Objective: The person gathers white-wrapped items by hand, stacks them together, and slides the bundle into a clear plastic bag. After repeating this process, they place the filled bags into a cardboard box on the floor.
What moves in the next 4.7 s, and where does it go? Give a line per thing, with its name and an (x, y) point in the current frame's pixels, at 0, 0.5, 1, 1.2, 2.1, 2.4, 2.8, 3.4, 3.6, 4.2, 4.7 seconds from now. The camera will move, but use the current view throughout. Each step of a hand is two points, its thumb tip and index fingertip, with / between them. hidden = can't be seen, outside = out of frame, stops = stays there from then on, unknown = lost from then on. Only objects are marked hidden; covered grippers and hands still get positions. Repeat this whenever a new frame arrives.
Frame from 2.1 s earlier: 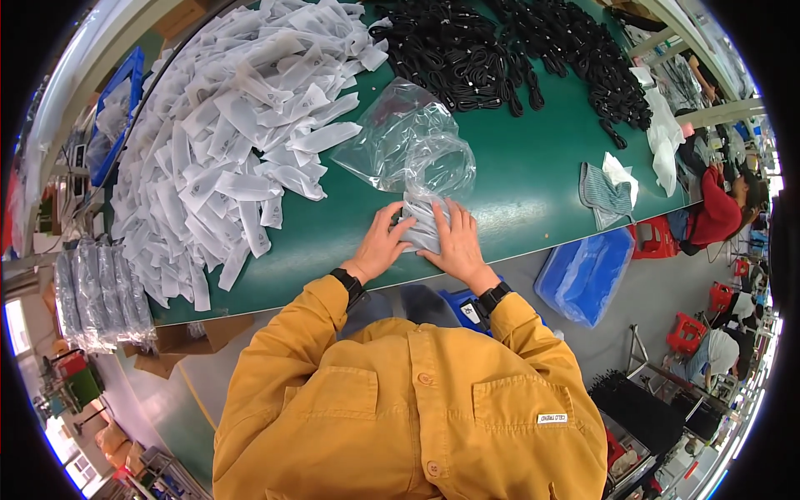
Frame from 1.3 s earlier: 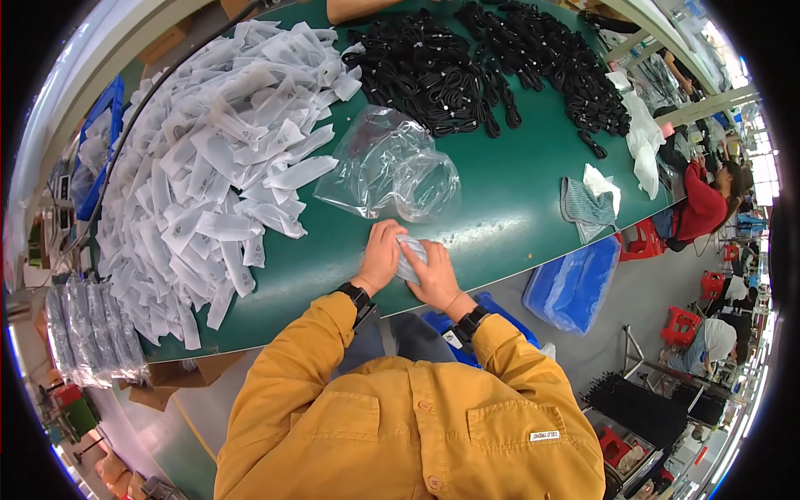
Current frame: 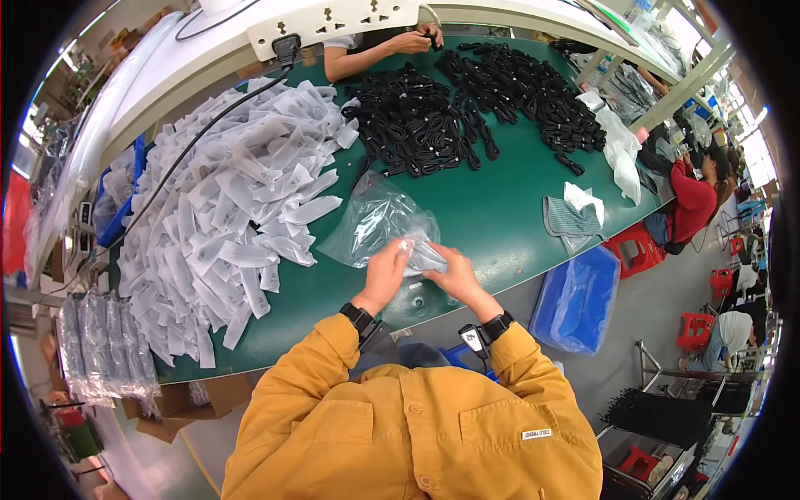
clear plastic bag: (381, 227) (391, 244) (393, 250) (403, 245) (395, 246) stops
bundle of white-wrapped items: (422, 256) (401, 232) (402, 227) (408, 214) (412, 223) stops
bundle of white-wrapped items: hidden hidden hidden hidden (311, 293) (311, 315) (344, 315) (355, 330) (357, 325) (355, 312) (355, 320)
left hand: (406, 254)/(405, 242) (429, 294)/(440, 280) (430, 298)/(441, 283) (438, 305)/(449, 286) (314, 310)/(300, 291) (324, 338)/(315, 317) (345, 330)/(330, 308) (345, 341)/(340, 335) (355, 344)/(348, 337) (348, 334)/(343, 324) (350, 337)/(341, 315)
right hand: (427, 269)/(434, 240) (402, 250)/(413, 228) (397, 257)/(399, 224) (405, 244)/(407, 212) (283, 222)/(275, 194) (286, 260)/(275, 239) (329, 300)/(317, 284) (329, 284)/(320, 274) (313, 272)/(309, 261) (364, 297)/(361, 295) (282, 291)/(274, 295)

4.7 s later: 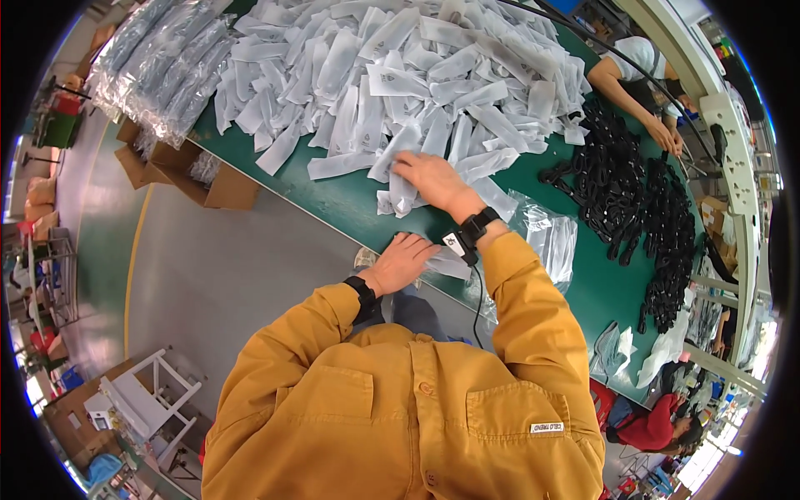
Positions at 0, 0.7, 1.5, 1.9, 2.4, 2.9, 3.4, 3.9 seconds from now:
clear plastic bag: (538, 247) (538, 247) (538, 247) (538, 247) (538, 247) (538, 247) (538, 247) (537, 265)
bundle of white-wrapped items: (444, 262) (437, 262) (433, 255) (430, 250) (429, 251) (428, 235) (423, 211) (522, 349)
left hand: (422, 268)/(439, 247) (414, 272)/(427, 249) (411, 268)/(419, 243) (408, 266)/(418, 237) (405, 257)/(427, 224) (411, 253)/(430, 218) (425, 203)/(432, 184) (504, 311)/(508, 301)
right hand: (415, 177)/(404, 172) (437, 193)/(433, 187) (443, 216)/(440, 203) (429, 198)/(438, 184) (456, 222)/(458, 209) (428, 253)/(444, 208) (426, 242)/(444, 201) (506, 363)/(532, 340)

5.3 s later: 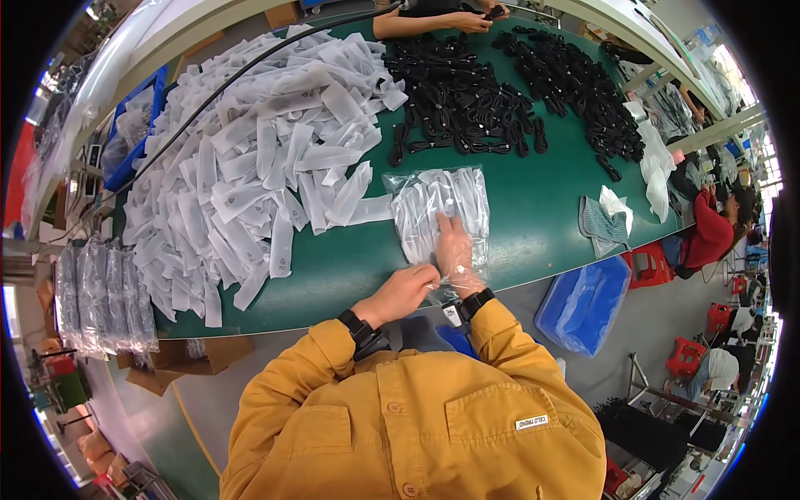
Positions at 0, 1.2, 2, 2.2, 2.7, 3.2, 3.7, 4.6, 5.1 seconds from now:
bundle of white-wrapped items: (420, 219) (421, 209) (414, 197) stops
bundle of white-wrapped items: hidden hidden (355, 209) (354, 244) (350, 280) (355, 280) (353, 273) (364, 284) (362, 293)
left hand: (433, 286)/(434, 282) (441, 293)/(441, 290) (363, 248)/(361, 221) (366, 273)/(359, 244) (331, 266)/(337, 246) (349, 297)/(340, 280) (351, 295)/(353, 284) (346, 302)/(348, 282) (339, 300)/(341, 281)
right hand: (436, 231)/(443, 205) (435, 233)/(444, 229) (469, 242)/(467, 233) (397, 254)/(389, 243) (373, 249)/(365, 240) (363, 275)/(369, 260) (370, 249)/(367, 252) (343, 224)/(359, 211) (368, 242)/(372, 236)

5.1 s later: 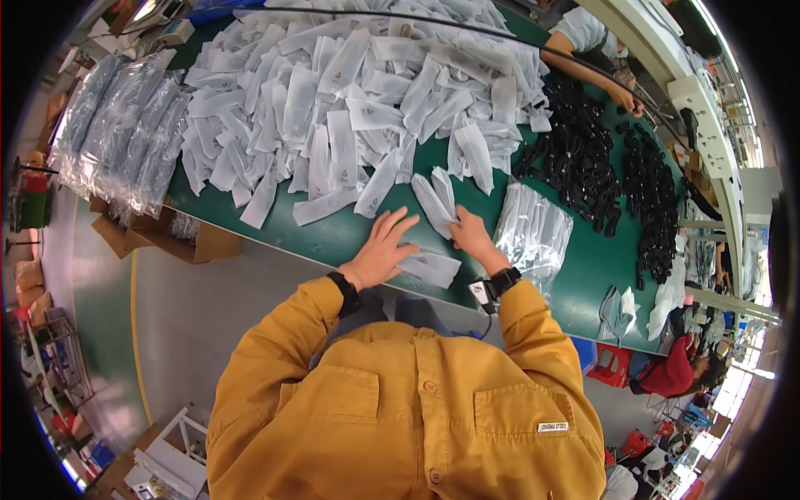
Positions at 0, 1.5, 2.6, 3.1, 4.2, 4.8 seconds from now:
clear plastic bag: (530, 240) (530, 240) (530, 240) (530, 240) (549, 259) (552, 246)
bundle of white-wrapped items: (428, 267) (435, 260) (436, 257) (424, 248) (519, 298) (546, 225)
left hand: (399, 263)/(416, 247) (402, 271)/(428, 235) (412, 273)/(427, 244) (414, 270)/(429, 228) (511, 298)/(517, 294) (518, 320)/(525, 316)
right hand: (448, 223)/(451, 219) (478, 158)/(486, 147) (454, 245)/(466, 230) (413, 273)/(429, 228) (494, 305)/(523, 296) (527, 216)/(563, 217)

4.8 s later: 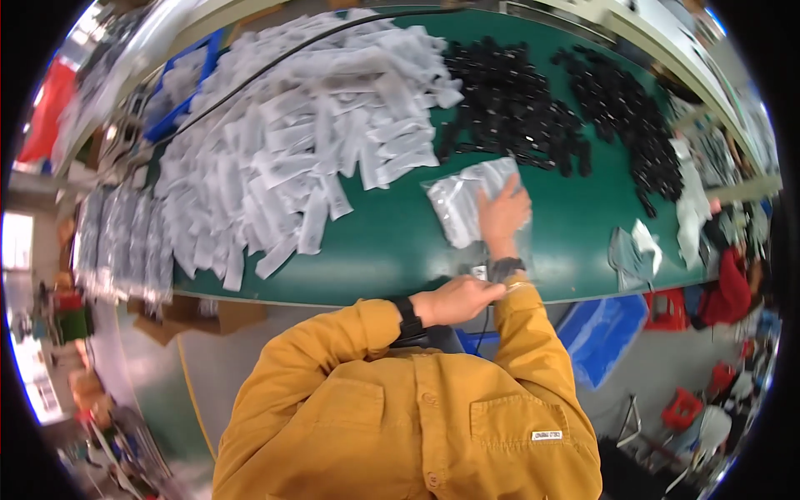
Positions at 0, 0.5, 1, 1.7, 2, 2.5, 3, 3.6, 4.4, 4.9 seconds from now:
bundle of white-wrapped items: hidden hidden hidden (380, 252) (395, 269) (387, 270) (392, 280) (394, 282) (398, 280) (392, 272)
left hand: (488, 305)/(494, 298) (377, 192)/(367, 173) (413, 199)/(406, 170) (376, 268)/(368, 240) (374, 275)/(381, 255) (371, 272)/(374, 263) (375, 278)/(383, 264) (377, 300)/(381, 271) (386, 297)/(383, 260) (383, 284)/(376, 249)
right hand: (477, 193)/(516, 177) (548, 297)/(555, 292) (447, 237)/(451, 222) (402, 269)/(407, 259) (402, 261)/(409, 258) (409, 266)/(406, 256) (429, 251)/(427, 240) (388, 154)/(375, 145) (381, 140)/(368, 131) (396, 242)/(396, 227)

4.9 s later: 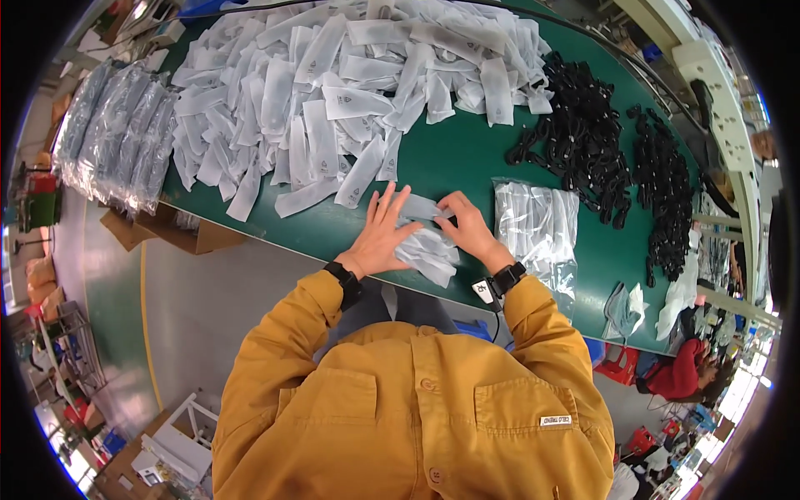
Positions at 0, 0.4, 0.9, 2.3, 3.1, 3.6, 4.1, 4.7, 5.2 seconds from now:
clear plastic bag: (538, 244) (538, 244) (538, 244) (522, 237) (524, 226) (527, 227) (505, 204) (510, 205) (517, 214)
bundle of white-wrapped items: (426, 252) (419, 240) (407, 228) (511, 224) (524, 213) (509, 206) (496, 198) (498, 204) (519, 204)
left hand: (411, 261)/(420, 224) (409, 257)/(421, 222) (405, 214)/(414, 203) (513, 277)/(510, 279) (505, 305)/(504, 302) (496, 293)/(497, 290) (497, 275)/(499, 278) (504, 270)/(505, 272) (459, 232)/(466, 223)
right hand: (438, 223)/(445, 207) (420, 253)/(431, 208) (401, 251)/(420, 209) (494, 234)/(516, 215) (488, 209)/(525, 199) (490, 212)/(503, 213) (510, 214)/(516, 215) (503, 215)/(513, 208) (492, 244)/(497, 239)

